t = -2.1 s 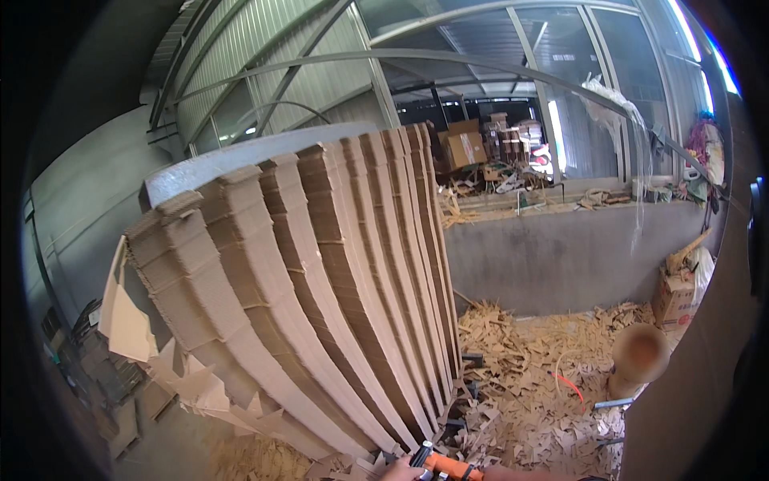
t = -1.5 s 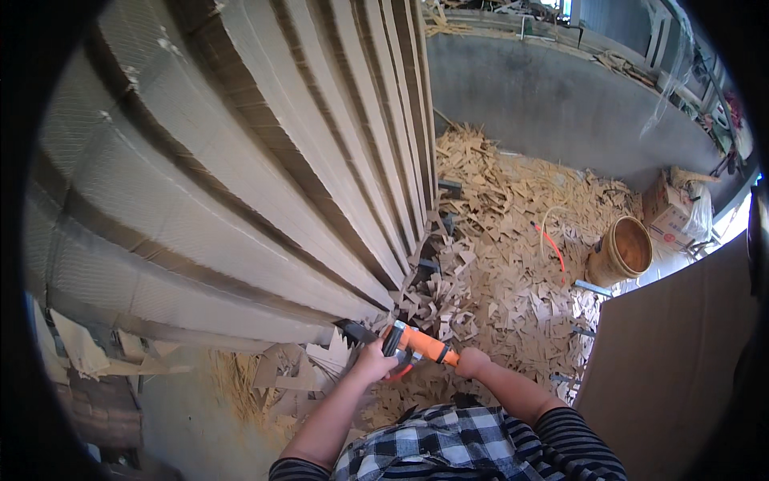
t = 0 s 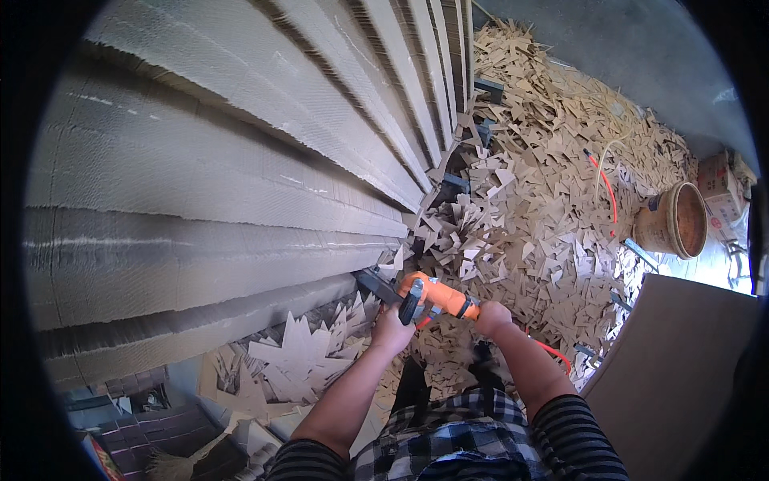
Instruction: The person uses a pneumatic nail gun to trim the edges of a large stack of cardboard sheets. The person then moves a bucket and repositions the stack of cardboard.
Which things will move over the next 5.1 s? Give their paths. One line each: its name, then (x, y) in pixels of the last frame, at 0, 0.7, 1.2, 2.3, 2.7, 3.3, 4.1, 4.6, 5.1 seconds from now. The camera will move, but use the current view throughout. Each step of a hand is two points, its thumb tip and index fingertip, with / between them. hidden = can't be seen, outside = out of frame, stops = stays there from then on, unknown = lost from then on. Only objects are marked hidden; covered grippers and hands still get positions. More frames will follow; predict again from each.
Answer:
orange pneumatic trimming tool: (435, 292) (437, 287) (438, 284) (439, 279) (442, 291) (467, 420) (379, 427) (393, 370) (402, 342)
left hand: (410, 322)/(404, 310) (423, 314)/(417, 302) (426, 305)/(421, 297) (417, 291)/(412, 282) (422, 291)/(416, 289) outside (323, 452)/(327, 422) (347, 410)/(345, 388) (367, 378)/(363, 360)
right hand: (479, 321)/(482, 315) (480, 309)/(483, 304) (479, 308)/(481, 302) (476, 306)/(480, 302) (477, 331)/(485, 327) (498, 458)/(508, 448) (428, 460)/(443, 447) (440, 413)/(450, 399) (442, 382)/(451, 373)

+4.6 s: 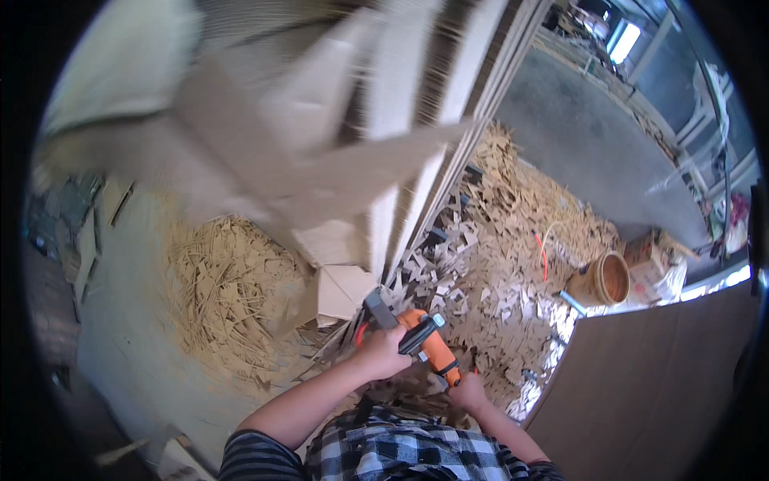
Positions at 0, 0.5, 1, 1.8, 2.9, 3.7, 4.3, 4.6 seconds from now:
orange pneumatic trimming tool: (427, 339) (416, 331) (410, 330) (405, 329) (390, 358) (386, 394) (397, 392) (398, 370)
left hand: (410, 358)/(405, 341) (398, 350)/(394, 336) (393, 350)/(388, 336) (387, 344)/(383, 334) (368, 362)/(363, 358) (338, 466)/(340, 444) (364, 439)/(367, 425) (370, 395)/(374, 381)
right hand: (450, 390)/(454, 380) (439, 374)/(443, 369) (437, 364)/(438, 359) (428, 358)/(431, 356) (414, 399)/(421, 400) (393, 439)/(400, 434) (380, 427)/(390, 428) (394, 412)/(402, 409)

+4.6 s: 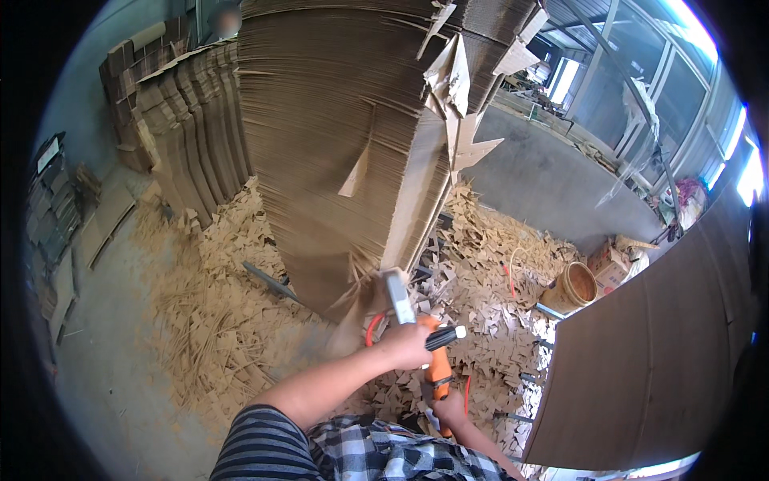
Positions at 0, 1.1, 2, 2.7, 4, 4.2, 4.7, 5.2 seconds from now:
orange pneumatic trimming tool: (434, 349) (379, 356) hidden (351, 399) (391, 402) (392, 406) (419, 387) (455, 359)
orange air hose: (509, 283) hidden hidden (530, 327) (633, 357) (650, 393) (558, 323) (619, 318)
left hand: (428, 354)/(427, 345) (384, 376)/(386, 371) (308, 389)/(313, 388) (342, 393)/(341, 395) (353, 402)/(349, 397) (347, 398)/(344, 395) (403, 374)/(401, 373) (425, 353)/(424, 351)
right hand: (430, 402)/(435, 400) (417, 402)/(424, 399) (479, 382)/(471, 382) (499, 380)/(496, 384) (621, 424)/(616, 411) outside (535, 413)/(526, 407) (610, 356)/(615, 341)

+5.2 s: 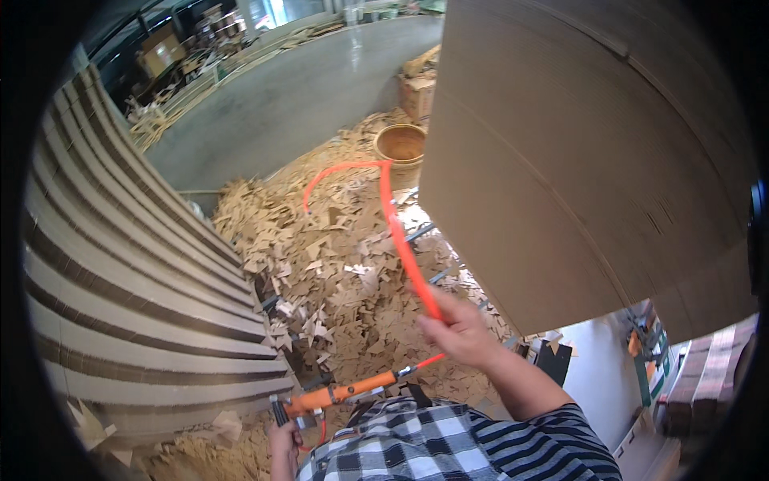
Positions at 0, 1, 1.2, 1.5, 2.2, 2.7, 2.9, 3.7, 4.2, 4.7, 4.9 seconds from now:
orange pneumatic trimming tool: (322, 397) (283, 240) (276, 215) (282, 181) (312, 81) (346, 59) (352, 57) (407, 46) (435, 55) (437, 63) (432, 62)
orange air hose: (396, 234) (317, 16) (321, 24) (351, 17) (420, 9) (423, 2) outside (481, 63) (459, 64) stops
left hand: (294, 426)/(291, 425) (267, 276)/(264, 276) (256, 250)/(253, 250) (259, 208)/(256, 208) (284, 91)/(282, 91) (326, 69)/(324, 69) (331, 66)/(329, 66) (396, 52)/(394, 52) (433, 61)/(431, 61) (432, 68)/(432, 71) (426, 68)/(421, 72)
right hand: (419, 322)/(412, 285) (313, 44)/(310, 52) (332, 37)/(328, 42) (371, 24)/(367, 26) (416, 8)/(416, 8) outside/(425, 1) outside/(452, 0) (500, 64)/(504, 65) (479, 66)/(480, 68) (481, 77)/(481, 79) (469, 76)/(467, 79)

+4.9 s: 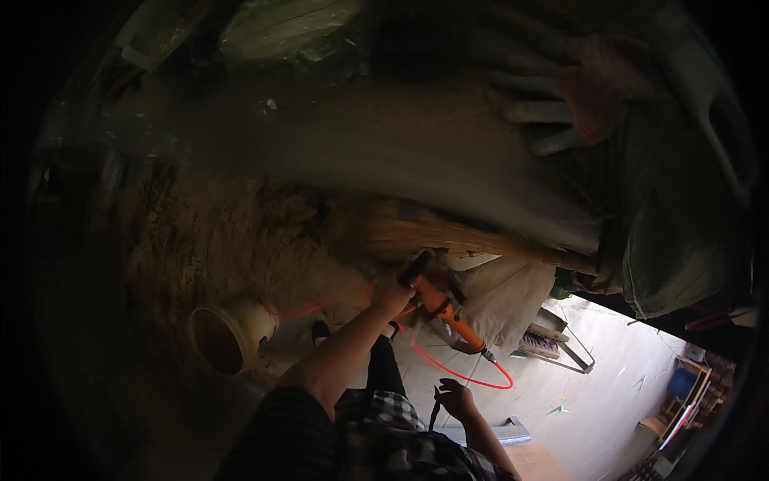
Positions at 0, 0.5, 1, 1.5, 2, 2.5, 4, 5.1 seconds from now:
orange pneumatic trimming tool: (437, 302) (422, 290) stops
yellow plastic bucket: (232, 337) (232, 337) (232, 337) (226, 338) (193, 378) (115, 382) (54, 332) outside
left hand: (413, 290)/(405, 274) (345, 370)/(342, 364) (291, 411)/(289, 407) (327, 439)/(327, 436) (262, 431)/(274, 425) (152, 447)/(146, 435) unknown
right hand: (436, 396)/(441, 381) (438, 363)/(440, 352) (345, 360)/(347, 346) (257, 335)/(262, 322) (244, 389)/(250, 386) (159, 352)/(159, 363) (143, 360)/(130, 363) outside

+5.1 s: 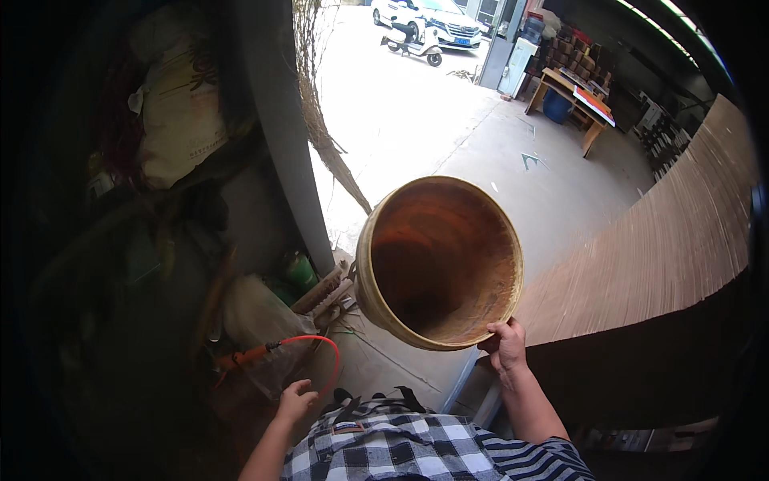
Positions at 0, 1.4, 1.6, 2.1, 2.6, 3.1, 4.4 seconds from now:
yellow plastic bucket: (439, 263) (391, 206) (390, 211) (384, 223) hidden hidden hidden
left hand: (315, 394)/(309, 383) (417, 332)/(411, 334) (412, 358)/(403, 361) (382, 393)/(376, 394) (423, 477)/(429, 476) outside unknown
right hand: (493, 324)/(491, 312) (404, 240)/(404, 244) (404, 247)/(406, 252) (403, 283)/(405, 286) (299, 415)/(298, 415) (277, 461)/(275, 466) unknown

